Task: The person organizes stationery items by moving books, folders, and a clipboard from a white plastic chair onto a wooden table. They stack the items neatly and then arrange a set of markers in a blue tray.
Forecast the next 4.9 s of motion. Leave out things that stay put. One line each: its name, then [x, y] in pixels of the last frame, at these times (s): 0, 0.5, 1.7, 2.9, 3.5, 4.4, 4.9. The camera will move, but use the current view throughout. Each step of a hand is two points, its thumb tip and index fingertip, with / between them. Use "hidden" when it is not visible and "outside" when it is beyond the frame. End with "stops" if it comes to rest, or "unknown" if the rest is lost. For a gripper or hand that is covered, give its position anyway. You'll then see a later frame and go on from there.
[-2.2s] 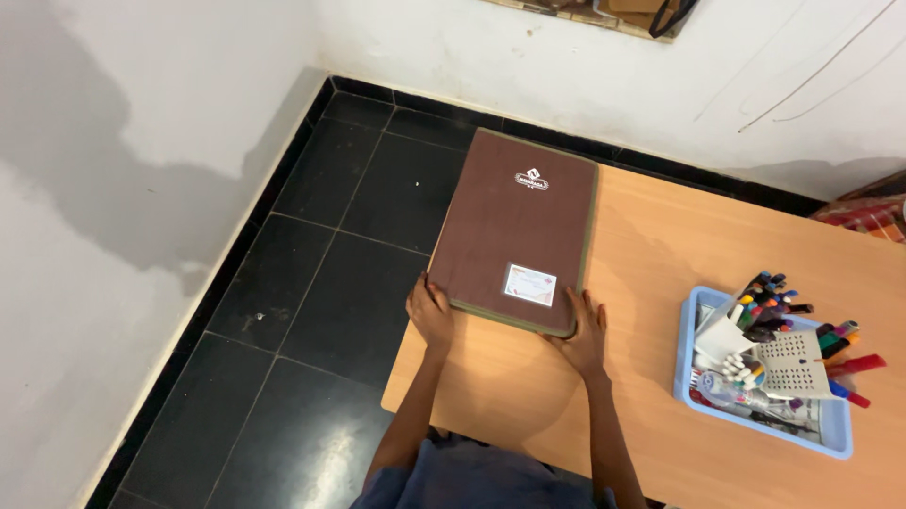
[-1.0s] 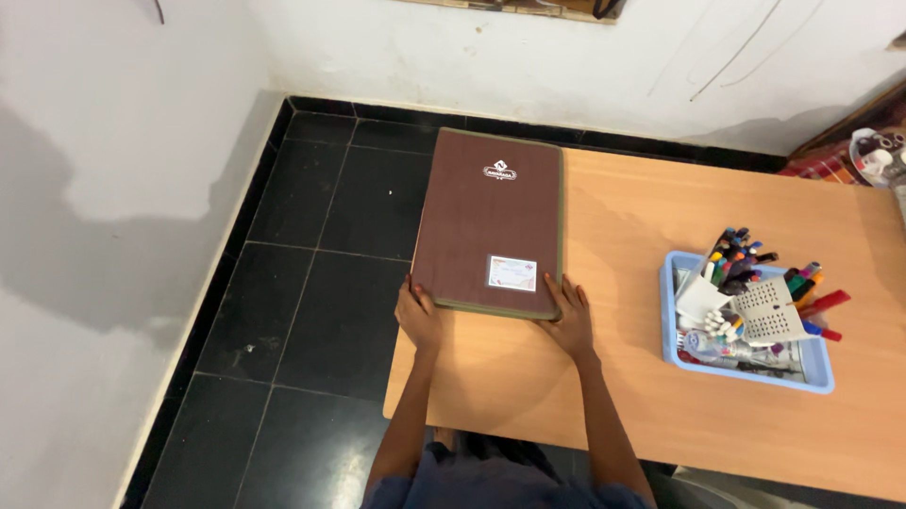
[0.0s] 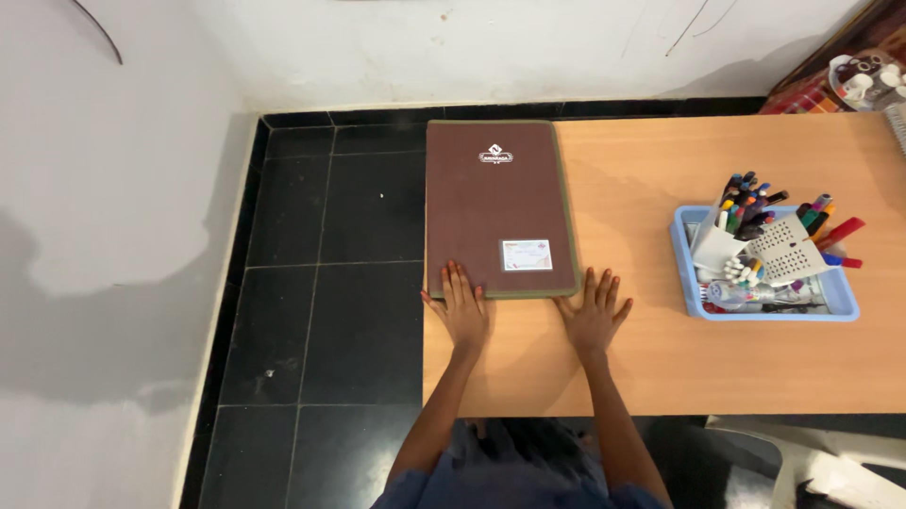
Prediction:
left hand: [478, 287]/[456, 265] [478, 286]/[458, 266] [598, 349]/[579, 320] [688, 377]/[688, 351] outside outside outside
right hand: [554, 295]/[593, 267] [566, 302]/[590, 274] [625, 371]/[640, 342] [749, 438]/[763, 409] outside outside outside

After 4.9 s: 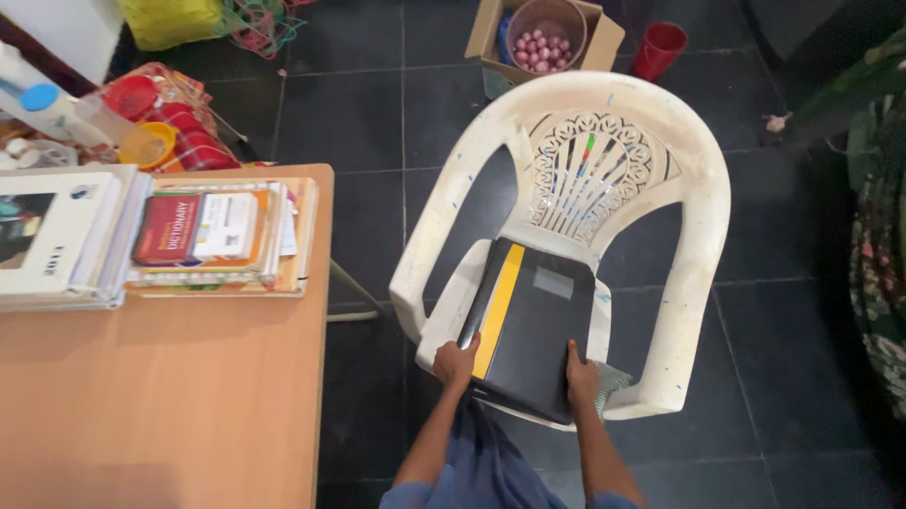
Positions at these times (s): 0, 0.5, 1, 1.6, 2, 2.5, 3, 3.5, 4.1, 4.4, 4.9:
black folder with yellow stripe: [528, 328] [510, 337] [490, 329] [371, 407] outside outside outside outside outside outside outside
left hand: [480, 334]/[459, 352] [451, 351]/[427, 369] [441, 394]/[428, 402] outside outside outside outside outside outside outside outside
right hand: [569, 335]/[583, 359] [560, 344]/[573, 366] [558, 344]/[563, 370] [466, 397]/[471, 411] outside outside outside outside outside outside outside

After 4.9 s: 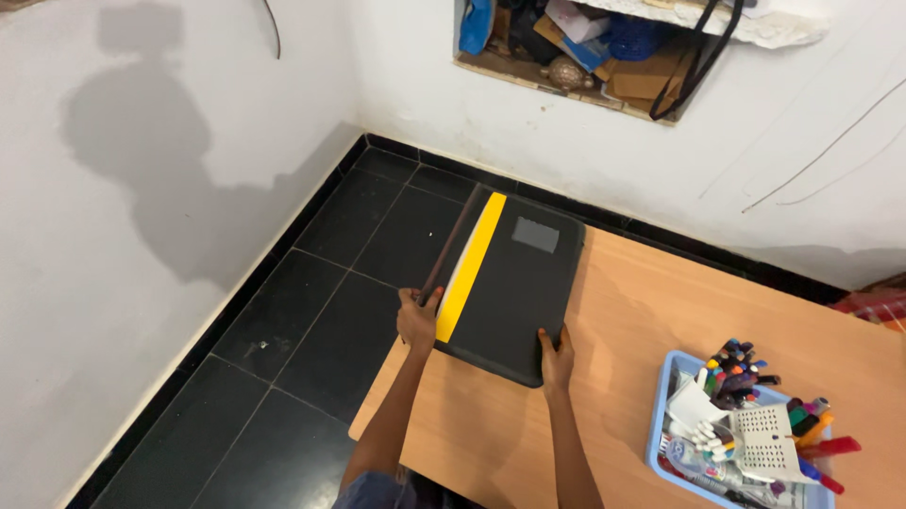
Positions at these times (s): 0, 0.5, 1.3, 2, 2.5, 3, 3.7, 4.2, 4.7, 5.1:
left hand: [441, 290]/[418, 295] [426, 299]/[423, 298] [448, 299]/[427, 288] [449, 298]/[432, 288] [448, 301]/[431, 292] [448, 301]/[432, 291] [451, 308]/[433, 300] [475, 347]/[463, 321] [589, 506]/[592, 468] outside
right hand: [542, 328]/[553, 317] [547, 331]/[568, 318] [557, 332]/[565, 328] [550, 329]/[566, 324] [507, 322]/[537, 307] [512, 335]/[533, 318] [525, 383]/[551, 368] [531, 407]/[568, 396] [605, 499]/[658, 507] outside

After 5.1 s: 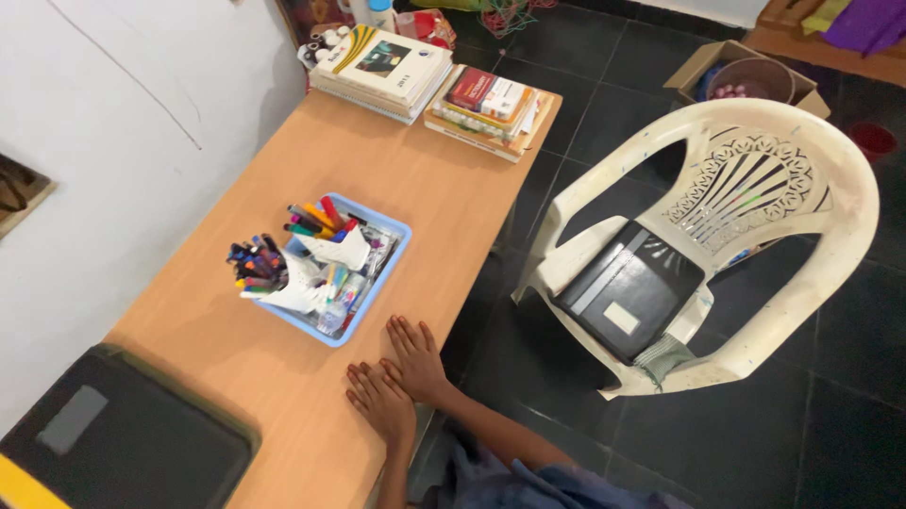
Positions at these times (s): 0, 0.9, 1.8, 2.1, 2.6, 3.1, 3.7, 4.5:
black folder with grey stripe: [630, 290] [630, 290] [630, 290] [624, 300] [638, 303] [627, 299] [626, 297] [617, 239]
left hand: [387, 376]/[362, 362] [436, 331]/[410, 316] [552, 309]/[539, 296] [562, 305]/[555, 301] [593, 309]/[572, 290] [585, 276]/[559, 284] [577, 263]/[558, 279] [534, 250]/[521, 275]
right hand: [384, 361]/[392, 323] [443, 329]/[451, 297] [594, 326]/[608, 331] [621, 320]/[634, 327] [645, 326]/[687, 347] [666, 314]/[665, 349] [677, 309]/[670, 344] [665, 278]/[646, 300]

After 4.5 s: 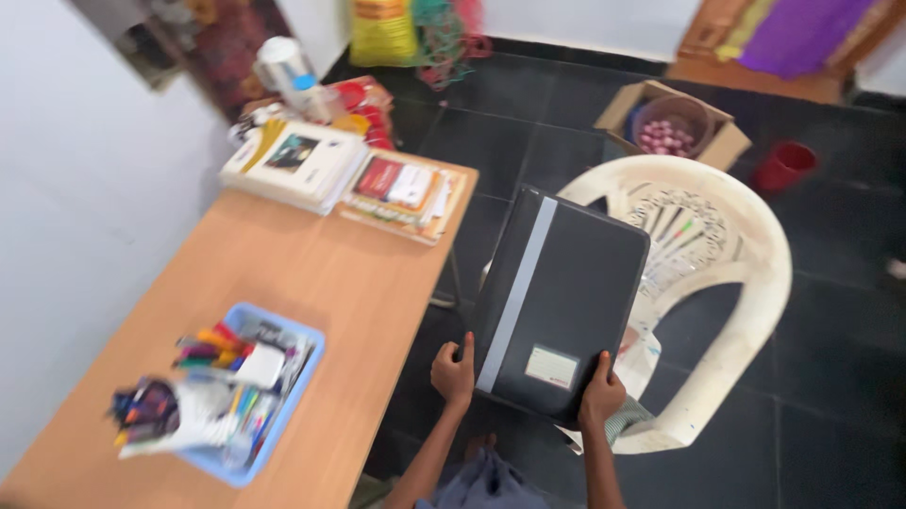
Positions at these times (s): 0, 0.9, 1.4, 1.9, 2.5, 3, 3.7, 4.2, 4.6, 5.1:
black folder with grey stripe: [559, 305] [342, 408] outside outside outside outside outside outside outside outside
left hand: [469, 334]/[459, 359] outside outside outside outside outside outside outside outside outside
right hand: [605, 352]/[591, 372] [435, 392]/[439, 403] [307, 479]/[331, 493] outside outside outside outside outside outside outside

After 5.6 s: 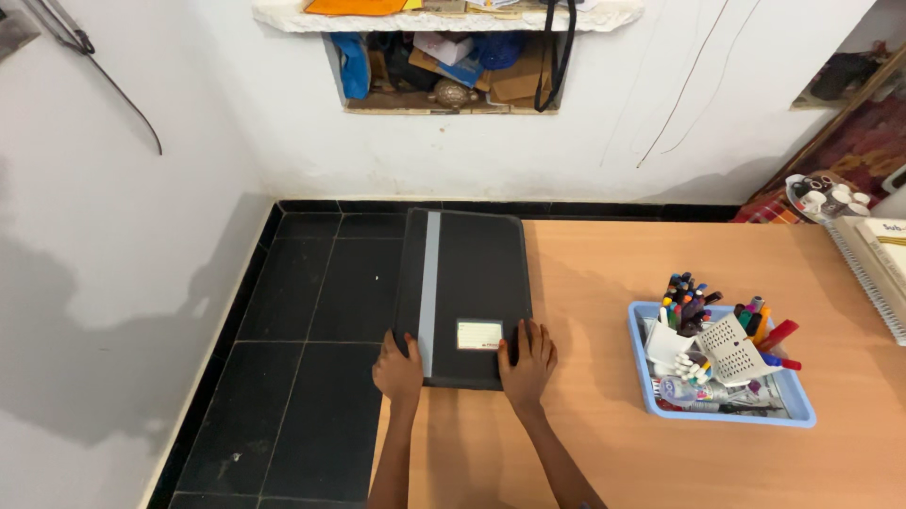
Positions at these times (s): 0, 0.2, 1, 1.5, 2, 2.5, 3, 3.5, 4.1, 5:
left hand: [407, 336]/[389, 332] [405, 335]/[389, 333] [408, 338]/[391, 346] [406, 337]/[394, 357] [407, 337]/[389, 338] [406, 335]/[388, 336] [409, 320]/[390, 325] stops
right hand: [503, 341]/[522, 321] [501, 344]/[518, 319] [502, 399]/[533, 335] [501, 393]/[534, 337] [500, 387]/[538, 344] [521, 374]/[537, 349] [504, 325]/[536, 317] stops

